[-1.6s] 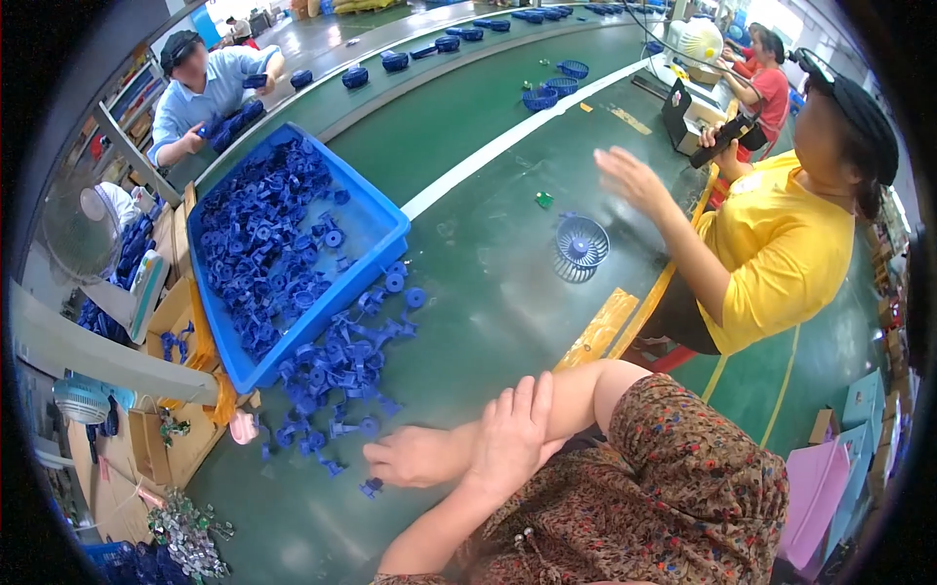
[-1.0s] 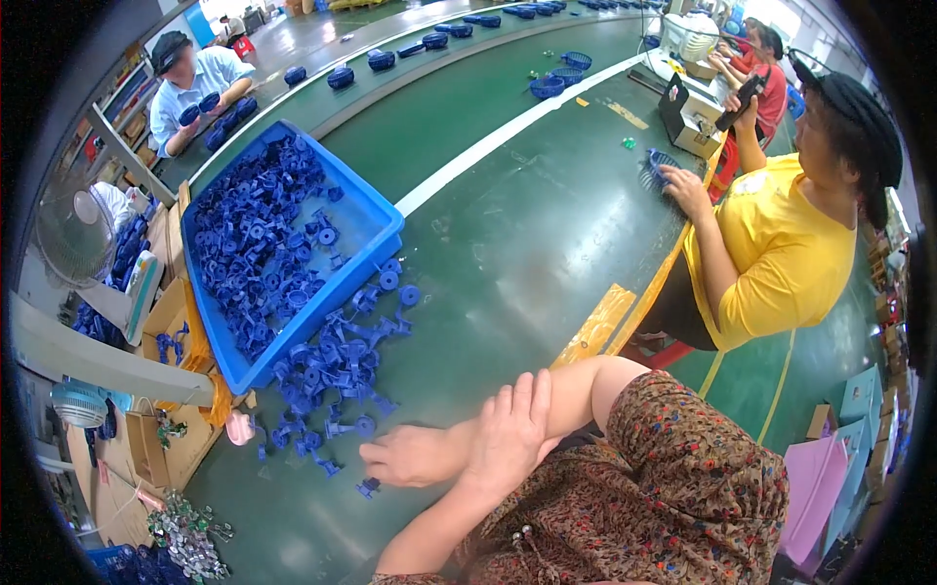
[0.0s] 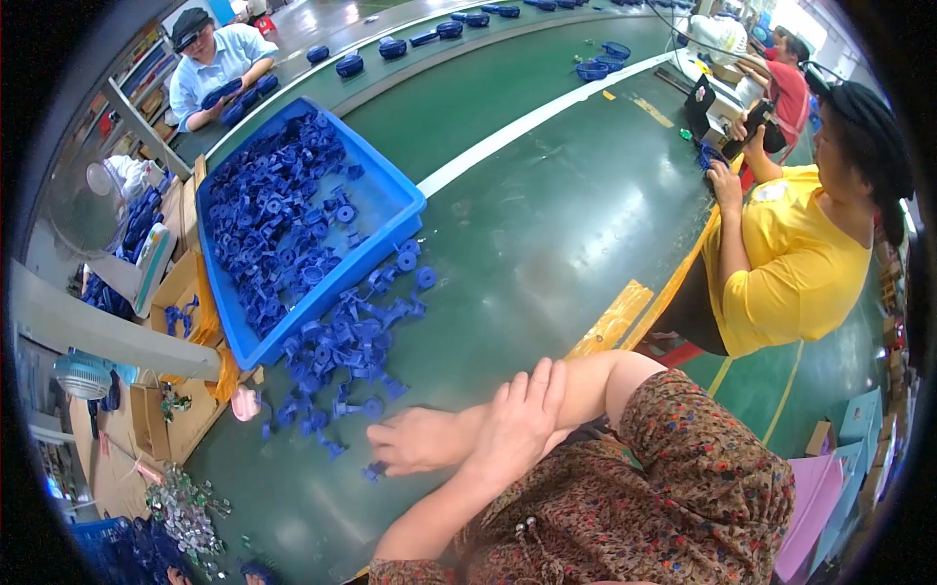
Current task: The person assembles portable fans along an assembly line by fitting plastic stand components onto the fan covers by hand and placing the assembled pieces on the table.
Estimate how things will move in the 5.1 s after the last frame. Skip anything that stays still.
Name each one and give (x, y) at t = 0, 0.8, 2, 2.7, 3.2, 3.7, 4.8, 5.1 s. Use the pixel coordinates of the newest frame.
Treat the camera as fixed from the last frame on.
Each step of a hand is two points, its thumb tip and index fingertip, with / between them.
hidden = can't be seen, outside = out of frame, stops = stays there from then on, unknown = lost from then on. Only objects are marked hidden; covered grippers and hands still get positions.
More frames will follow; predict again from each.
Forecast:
blue round fan cover: hidden (271, 569) (271, 569) (271, 569) (271, 569) (271, 569) (295, 565) (311, 454)
blue plastic fan stand: (375, 469) (376, 469) (379, 468) (378, 467) (381, 469) (389, 444) (396, 446) (398, 443)
left hand: (563, 427)/(557, 361) (567, 429)/(558, 360) (570, 426)/(562, 359) (562, 426)/(563, 360) (567, 417)/(551, 353) (543, 443)/(530, 406) (299, 543)/(292, 541) (275, 543)/(263, 561)
right hand: (397, 473)/(389, 454) (396, 470)/(391, 451) (400, 467)/(393, 449) (397, 462)/(391, 450) (399, 461)/(390, 451) (402, 440)/(391, 432) (411, 452)/(395, 438) (408, 446)/(397, 434)

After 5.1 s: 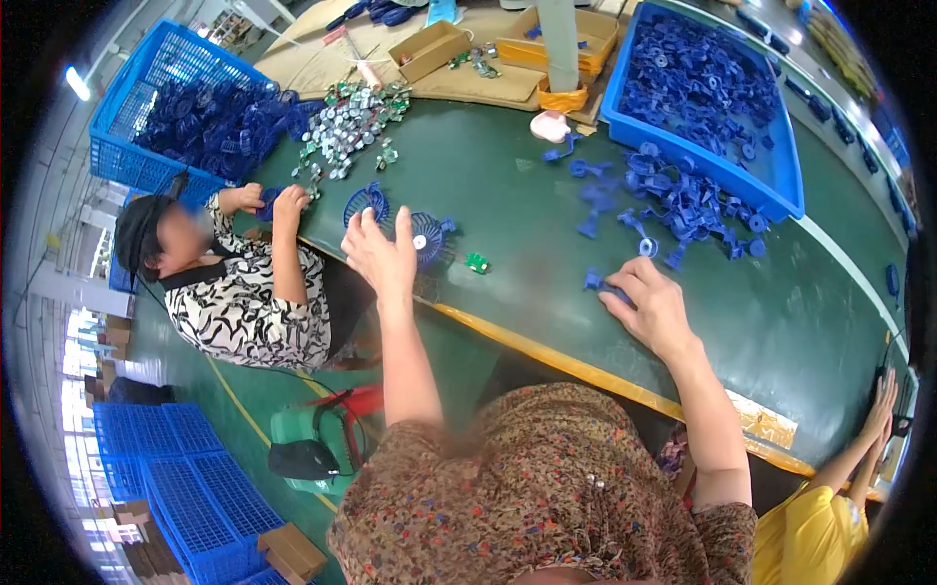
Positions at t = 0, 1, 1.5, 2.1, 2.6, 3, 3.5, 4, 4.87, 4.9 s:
blue round fan cover: (422, 238) (422, 238) (422, 238) (422, 238) (422, 238) (422, 238) (422, 238) (422, 238) (542, 245) (551, 255)
blue round fan cover: (366, 209) (557, 271) (636, 304) (637, 318) (619, 343) (619, 330) (617, 328) (615, 330) (814, 375) (814, 375)
blue plastic fan stand: (606, 287) (689, 327) (697, 329) (700, 329) (637, 351) (599, 331) (594, 335) hidden hidden hidden
left hand: (405, 212)/(368, 210) (551, 304)/(533, 237) (589, 342)/(632, 278) (583, 332)/(590, 288) (571, 321)/(570, 316) (564, 323)/(565, 319) (561, 324)/(562, 320) (594, 326)/(580, 285) (577, 299)/(576, 257) (587, 316)/(584, 268)
right hand: (608, 297)/(615, 282) (689, 340)/(702, 317) (698, 343)/(712, 320) (698, 342)/(712, 320) (629, 363)/(653, 341) (614, 352)/(632, 331) (612, 355)/(623, 332) (619, 359)/(623, 350) (720, 315)/(738, 315) (702, 297)/(722, 298)

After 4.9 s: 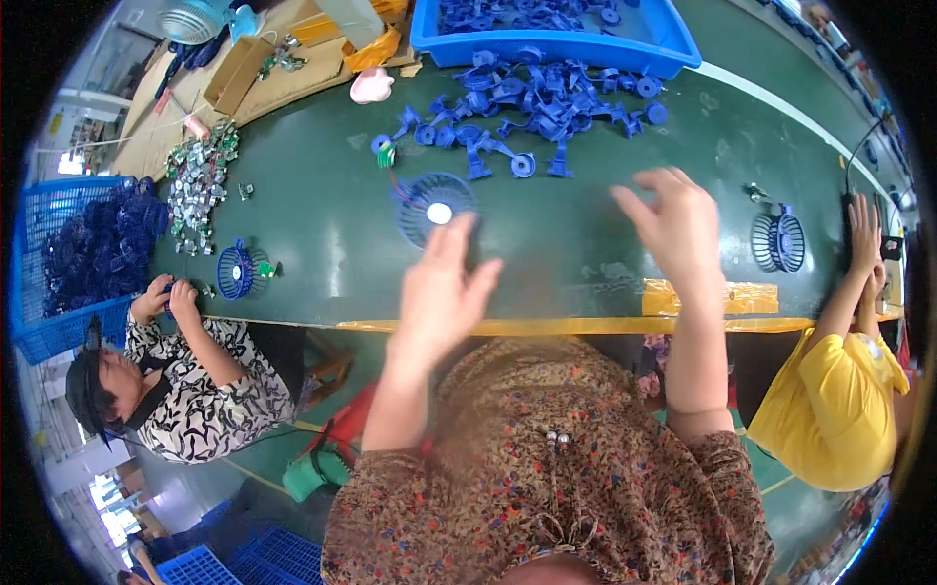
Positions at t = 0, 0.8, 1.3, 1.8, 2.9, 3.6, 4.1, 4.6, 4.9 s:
blue round fan cover: (436, 211) (500, 245) (542, 263) (533, 257) (710, 215) (768, 207) stops
blue round fan cover: (236, 271) (236, 271) (236, 271) (236, 271) (237, 262) (398, 189) stops
blue round fan cover: hidden hidden hidden hidden hidden (391, 188) (382, 186) (543, 256) (550, 258)
blue plastic fan stand: hidden (642, 218) (624, 226) (511, 271) hidden hidden hidden hidden hidden
blue plastic fan stand: hidden hidden hidden hidden (644, 117) (654, 137) (646, 181) (643, 183) (586, 225)
left hand: (493, 266)/(468, 215) (446, 256)/(438, 239) (484, 269)/(481, 267) (480, 271)/(477, 277) (209, 251)/(187, 263) (360, 255)/(323, 216) (405, 216)/(335, 173) (542, 307)/(526, 210) (501, 288)/(492, 231)
right hand: (617, 192)/(641, 183) (638, 210)/(645, 178) (627, 241)/(640, 215) (537, 278)/(544, 261) (694, 237)/(716, 213) (653, 146)/(654, 127) (638, 197)/(654, 170) (642, 200)/(654, 175) (593, 241)/(606, 213)

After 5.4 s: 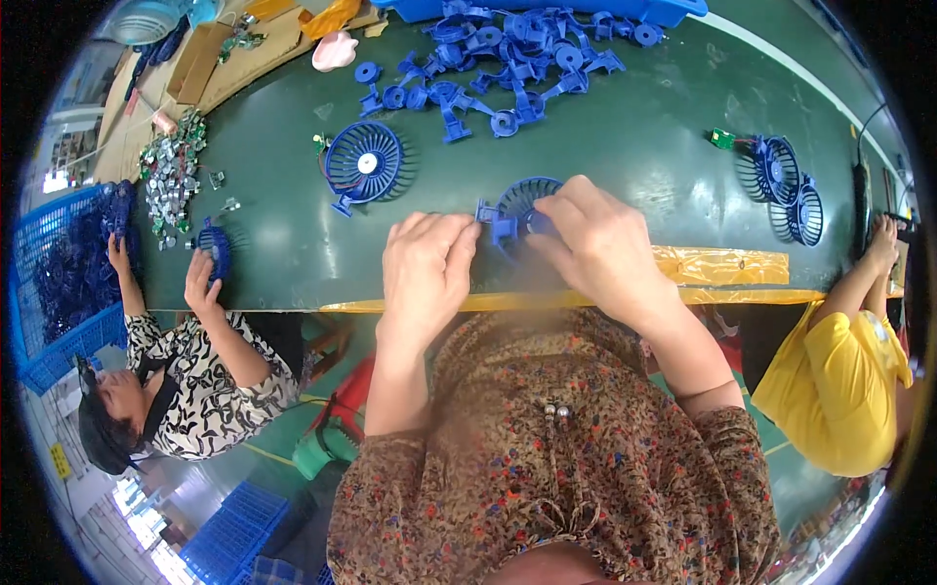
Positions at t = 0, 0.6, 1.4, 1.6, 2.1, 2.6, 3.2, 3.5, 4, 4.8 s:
blue round fan cover: (537, 218) (533, 218) (554, 226) (556, 231) (554, 232) (519, 227) (510, 220) (508, 219) (511, 225) (558, 229)
blue plastic fan stand: hidden hidden hidden hidden (451, 96) (544, 5) (599, 115) (648, 167) (644, 183) (529, 240)
left hand: (472, 229)/(472, 224) (476, 228)/(472, 221) (495, 232)/(488, 232) (499, 238)/(492, 236) (494, 242)/(491, 234) (459, 236)/(460, 234) (450, 231)/(450, 228) (447, 226)/(444, 221) (446, 234)/(448, 233) (497, 235)/(493, 242)
right hand: (543, 237)/(545, 208) (550, 235)/(556, 203) (438, 10)/outside (445, 103)/(447, 85) (444, 113)/(441, 82) outside/(566, 23) (628, 146)/(610, 123) (644, 207)/(650, 185) (641, 198)/(659, 187) (558, 252)/(565, 225)

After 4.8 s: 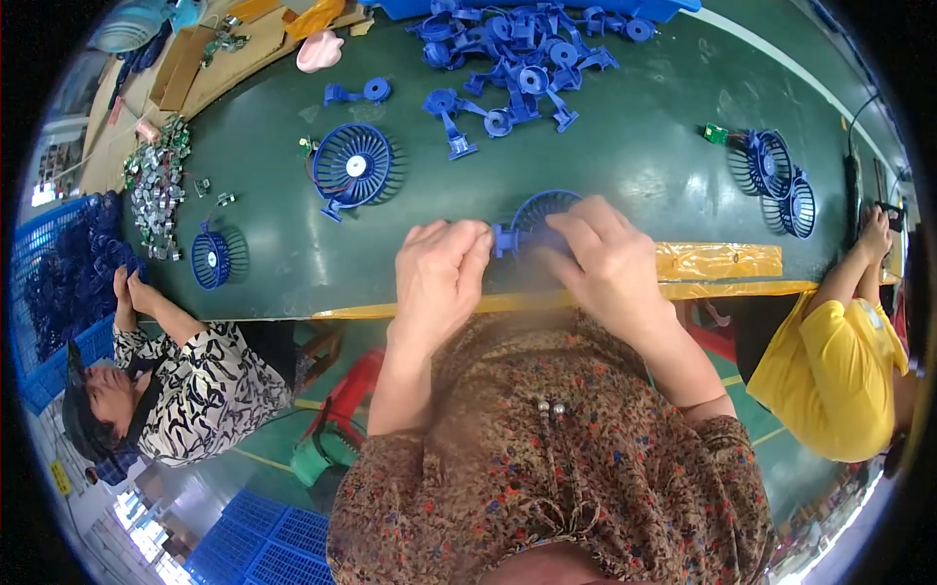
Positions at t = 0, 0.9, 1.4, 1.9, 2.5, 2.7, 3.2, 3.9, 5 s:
blue round fan cover: (353, 164) (353, 164) (353, 164) (434, 205) (458, 216) (464, 214) (533, 226) (528, 215) (752, 126)
blue round fan cover: (550, 228) (543, 221) (578, 226) (790, 173) stops
blue plastic fan stand: hidden hidden hidden hidden (591, 153) (621, 181) (551, 209) hidden hidden
left hand: (489, 236)/(484, 242) (515, 224)/(474, 178) (493, 215)/(470, 181) (487, 274)/(466, 224) (415, 240)/(392, 191) (412, 226)/(403, 209) (463, 240)/(462, 231) (493, 215)/(469, 194) (224, 254)/(210, 246)
right hand: (550, 251)/(557, 224) (555, 241)/(561, 231) (566, 277)/(579, 223) (666, 150)/(682, 132) (593, 152)/(594, 111) (627, 170)/(634, 137) (564, 226)/(576, 193) (546, 235)/(547, 226) (610, 105)/(616, 89)

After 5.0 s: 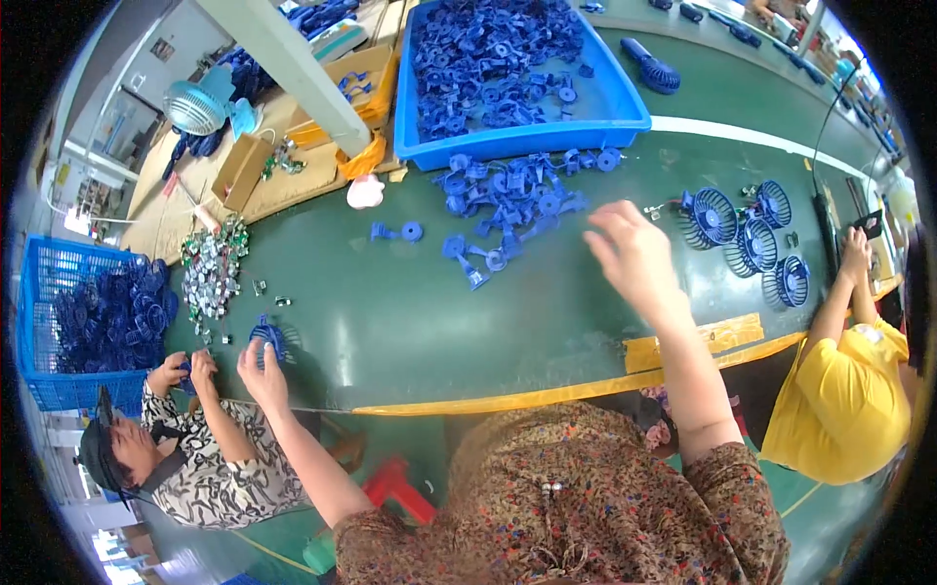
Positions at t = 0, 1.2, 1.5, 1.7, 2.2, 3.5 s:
blue round fan cover: (268, 344) (430, 313) (430, 314) (430, 314) (430, 315) (489, 325)
blue plastic fan stand: hidden hidden (572, 217) (573, 216) (570, 215) (646, 281)
left hand: (269, 348)/(256, 338) (447, 349)/(438, 338) (447, 348)/(437, 338) (448, 348)/(438, 338) (446, 349)/(438, 339) (448, 346)/(442, 320)
right hand: (591, 235)/(595, 221) (565, 226)/(565, 200) (575, 225)/(567, 200) (573, 226)/(567, 201) (571, 225)/(565, 204) (649, 288)/(660, 269)

